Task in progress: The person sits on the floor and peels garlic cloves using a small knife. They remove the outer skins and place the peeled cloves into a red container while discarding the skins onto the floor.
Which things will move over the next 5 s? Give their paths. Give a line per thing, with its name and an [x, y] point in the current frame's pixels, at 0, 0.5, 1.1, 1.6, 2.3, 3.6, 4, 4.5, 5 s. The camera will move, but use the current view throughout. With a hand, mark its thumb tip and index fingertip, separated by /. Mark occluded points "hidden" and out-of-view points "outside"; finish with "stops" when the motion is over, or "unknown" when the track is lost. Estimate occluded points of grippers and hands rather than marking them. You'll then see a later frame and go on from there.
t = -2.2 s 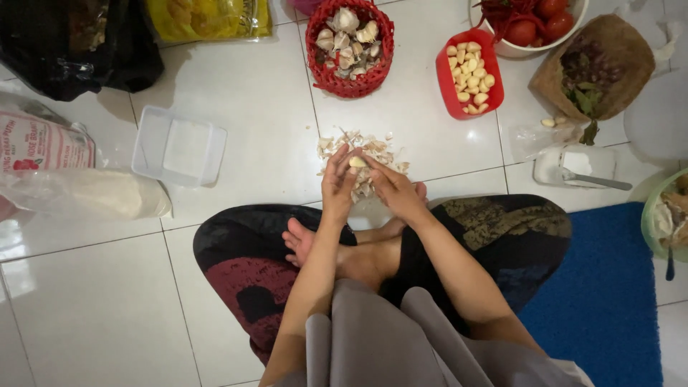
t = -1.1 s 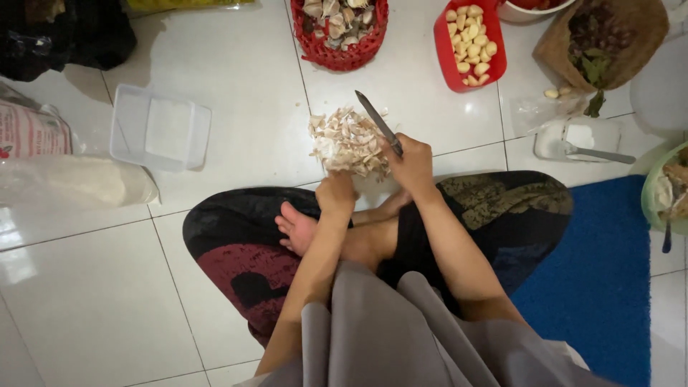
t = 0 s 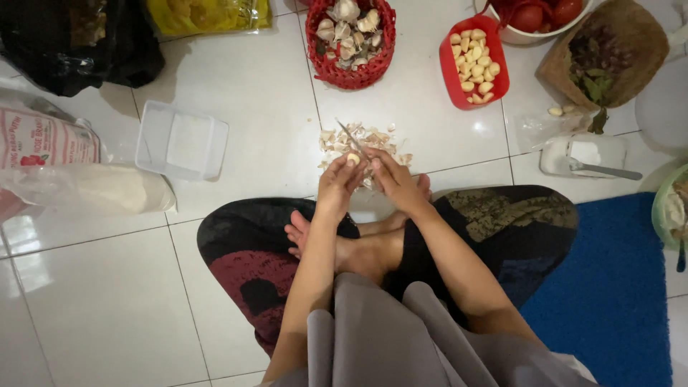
small paring knife: [356, 144] [346, 155] [343, 157] [344, 158] [365, 132] [456, 132] [441, 129] [387, 124] [382, 94]
garlic clove: [353, 159] [353, 158] [353, 156] [356, 157] [358, 161] [436, 132] hidden hidden hidden
left hand: [353, 162]/[353, 152] [354, 164]/[354, 155] [349, 160]/[348, 160] [352, 165]/[350, 164] [354, 160]/[355, 161] [347, 157]/[359, 154] [333, 155]/[340, 151] [339, 156]/[341, 154] [342, 155]/[342, 154]
right hand: [376, 161]/[363, 154] [365, 174]/[357, 151] [362, 176]/[352, 150] [360, 176]/[360, 161] [379, 157]/[372, 154] [441, 133]/[434, 129] [430, 128]/[431, 119] [388, 155]/[402, 123] [392, 119]/[388, 95]

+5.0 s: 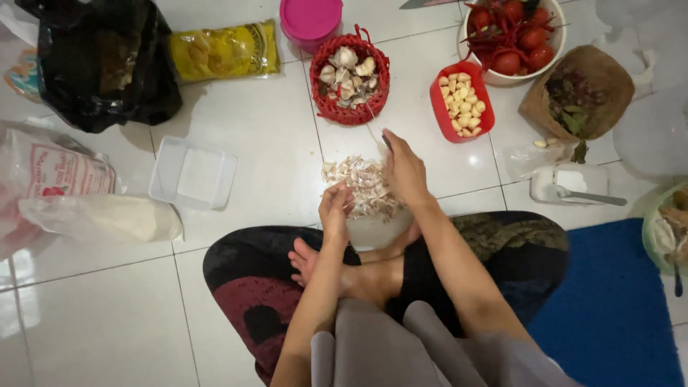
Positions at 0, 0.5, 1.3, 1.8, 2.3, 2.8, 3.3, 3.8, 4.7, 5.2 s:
small paring knife: [380, 130] [387, 151] [408, 161] [402, 167] [399, 170] [383, 168] [424, 156] [408, 153] [351, 200] [356, 201]
red woven basket of garlic: [349, 78] [364, 114] [375, 127] [375, 127] [375, 127] [374, 112] [350, 85] stops
left hand: [344, 186]/[344, 185] [350, 184]/[347, 180] [350, 140]/[354, 127] [352, 135]/[357, 133] [297, 131]/[297, 121] [330, 189]/[332, 180] [344, 195]/[350, 193] [343, 194]/[345, 192] [360, 203]/[358, 194] [365, 204]/[364, 195]
right hand: [390, 152]/[385, 131] [407, 173]/[398, 160] [418, 191]/[418, 169] [417, 194]/[411, 170] [412, 183]/[402, 170] [407, 186]/[395, 173] [422, 182]/[430, 165] [411, 178]/[415, 163] [370, 214]/[360, 192] [373, 213]/[369, 198]

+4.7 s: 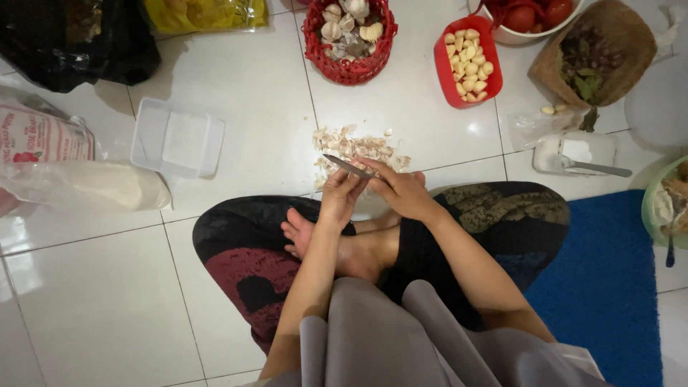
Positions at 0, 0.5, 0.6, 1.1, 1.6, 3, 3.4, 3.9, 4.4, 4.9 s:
small paring knife: [350, 168] [355, 169] [355, 169] [354, 171] [367, 146] [376, 157] [376, 153] [349, 162] [350, 164] [354, 159]
garlic clove: hidden hidden hidden hidden [370, 169] [366, 166] [356, 165] [357, 166] stops
right hand: [371, 184]/[360, 160] [374, 182]/[369, 166] [372, 182]/[369, 165] [370, 184]/[371, 171] [382, 159]/[382, 172] [377, 172]/[370, 156] [386, 159]/[375, 155] [371, 176]/[360, 157] [372, 179]/[364, 162] [371, 175]/[369, 165]

